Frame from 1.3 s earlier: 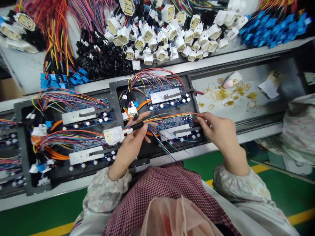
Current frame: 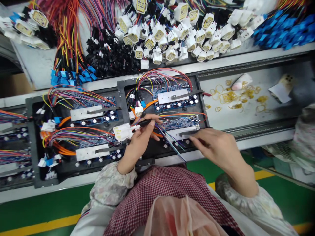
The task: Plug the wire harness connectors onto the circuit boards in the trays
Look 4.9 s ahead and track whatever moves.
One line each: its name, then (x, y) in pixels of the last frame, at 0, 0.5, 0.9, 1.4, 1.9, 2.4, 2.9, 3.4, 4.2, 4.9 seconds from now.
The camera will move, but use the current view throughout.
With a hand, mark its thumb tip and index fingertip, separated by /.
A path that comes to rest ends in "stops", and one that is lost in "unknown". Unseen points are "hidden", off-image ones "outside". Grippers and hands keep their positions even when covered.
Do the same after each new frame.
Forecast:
wire harness with large white connector: (137, 127) (138, 129) (140, 131) (140, 134) (140, 134) (139, 135) (139, 134) (139, 133) (136, 133) (136, 132)
left hand: (156, 120)/(160, 118) (157, 122)/(160, 121) (157, 124)/(161, 120) (157, 126)/(161, 119) (155, 125)/(159, 120) (153, 128)/(157, 126) (151, 128)/(156, 126) stops
right hand: (193, 137)/(193, 138) (188, 122)/(184, 121) (188, 122)/(185, 121) (188, 121)/(186, 121) (187, 125)/(188, 122) (171, 126)/(169, 126) (170, 126)/(168, 125) (169, 126)/(167, 125) (165, 127)/(163, 126) (166, 128)/(165, 128)

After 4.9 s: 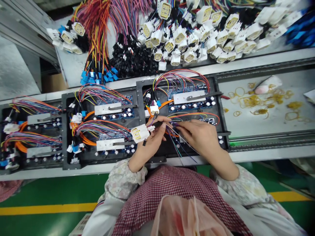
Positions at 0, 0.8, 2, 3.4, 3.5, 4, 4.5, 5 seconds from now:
left hand: (168, 123)/(170, 123) (170, 121)/(173, 119) (172, 120)/(174, 118) stops
right hand: (181, 127)/(179, 127) (199, 122)/(196, 122) (208, 124)/(206, 123) (201, 126)/(202, 126) (201, 138)/(205, 137) (206, 123)/(203, 123) (205, 123)/(202, 121) (200, 126)/(196, 125)

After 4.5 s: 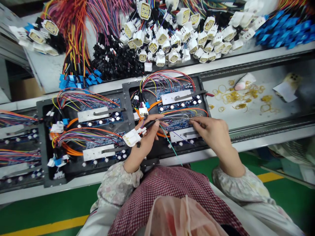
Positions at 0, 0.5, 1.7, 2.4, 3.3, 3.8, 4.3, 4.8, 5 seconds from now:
wire harness with large white connector: (143, 130) (142, 129) (151, 136) (153, 117) (145, 137) (145, 137) hidden hidden hidden
pink-purple wire harness with black connectors: hidden hidden hidden hidden (67, 3) (182, 163) (167, 139) (158, 138) (151, 130)
left hand: (161, 121)/(163, 117) (160, 120)/(162, 119) (147, 127)/(159, 120) (150, 135)/(158, 118) (88, 23)/(81, 28) (169, 144)/(172, 169) (172, 139)/(174, 133) (163, 138)/(166, 137) (156, 131)/(162, 125)
right hand: (193, 122)/(190, 120) (188, 125)/(185, 124) (187, 122)/(184, 121) (183, 124)/(181, 123) (206, 130)/(201, 123) (193, 165)/(186, 161) (185, 147)/(180, 148) (187, 140)/(192, 143) (189, 127)/(186, 125)

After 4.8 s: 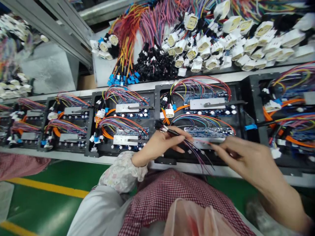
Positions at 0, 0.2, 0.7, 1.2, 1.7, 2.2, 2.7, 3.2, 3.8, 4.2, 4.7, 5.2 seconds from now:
pink-purple wire harness with black connectors: (182, 137) (178, 128) (178, 127) (181, 127) (179, 128) (179, 129) (176, 126) (177, 127) (177, 124) stops
left hand: (188, 138)/(191, 138) (183, 130)/(189, 126) (183, 127)/(188, 126) (185, 127)/(189, 127) (187, 131)/(191, 130) (185, 130)/(190, 126) (182, 126)/(186, 125) (183, 127)/(188, 126) (183, 124)/(186, 123) stops
right hand: (213, 147)/(218, 153) (218, 134)/(214, 132) (207, 134)/(205, 134) (205, 142)/(201, 137) (203, 144)/(200, 142) (205, 133)/(201, 131) (205, 142)/(205, 139) (203, 133)/(199, 131) (221, 133)/(219, 132) (211, 134)/(210, 133) (210, 134)/(208, 135) (215, 145)/(220, 150)

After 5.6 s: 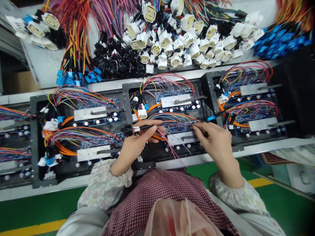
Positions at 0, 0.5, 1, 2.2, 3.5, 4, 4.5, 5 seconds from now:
right hand: (195, 128)/(193, 127) (194, 127)/(191, 127) (187, 135)/(183, 135) (179, 132)/(176, 131) (198, 127)/(196, 125) (197, 127)/(196, 127) (191, 134)/(191, 129) (176, 131)/(173, 130)

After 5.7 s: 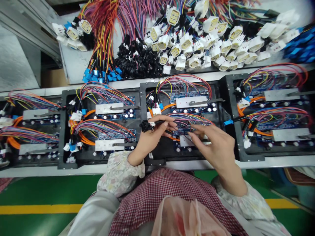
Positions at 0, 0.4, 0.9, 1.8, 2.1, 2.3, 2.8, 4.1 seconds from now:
red-yellow wire harness with blue connector: hidden hidden hidden hidden hidden hidden (254, 106) (164, 130)
left hand: (172, 121)/(174, 122) (171, 121)/(174, 121) (169, 122)/(173, 123) (122, 78)/(119, 75) (103, 61)/(104, 61) (107, 69)/(104, 63) (207, 100)/(213, 104) (171, 129)/(170, 123)
right hand: (189, 134)/(189, 129) (189, 132)/(186, 130) (188, 132)/(186, 130) (197, 143)/(191, 136) (200, 144)/(198, 141) (201, 145)/(197, 143) unknown

